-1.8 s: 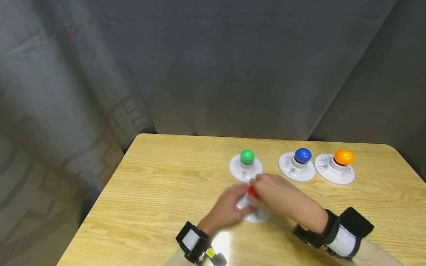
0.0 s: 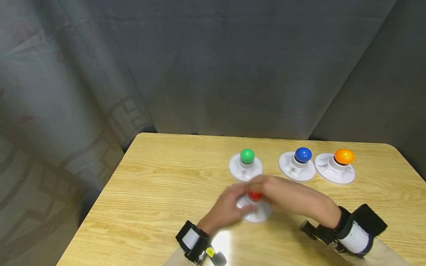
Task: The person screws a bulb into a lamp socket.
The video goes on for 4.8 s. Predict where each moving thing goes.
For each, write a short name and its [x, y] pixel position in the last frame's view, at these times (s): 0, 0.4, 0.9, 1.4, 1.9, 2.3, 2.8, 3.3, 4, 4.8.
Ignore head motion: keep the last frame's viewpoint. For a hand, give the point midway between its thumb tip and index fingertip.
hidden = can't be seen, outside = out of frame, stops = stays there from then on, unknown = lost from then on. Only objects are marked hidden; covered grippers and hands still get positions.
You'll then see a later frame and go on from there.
right hand: [259, 199] [253, 199] [255, 196] [252, 190] [253, 192] [257, 198] [253, 197] [255, 197] [253, 193] [258, 201]

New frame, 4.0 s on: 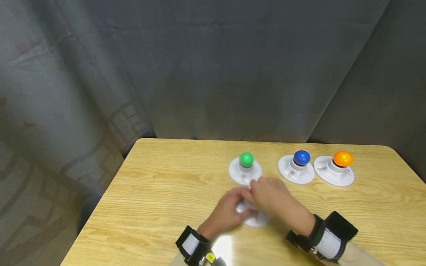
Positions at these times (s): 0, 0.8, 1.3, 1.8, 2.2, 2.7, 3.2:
right hand: [252, 196] [257, 205] [259, 206] [258, 205] [255, 204] stops

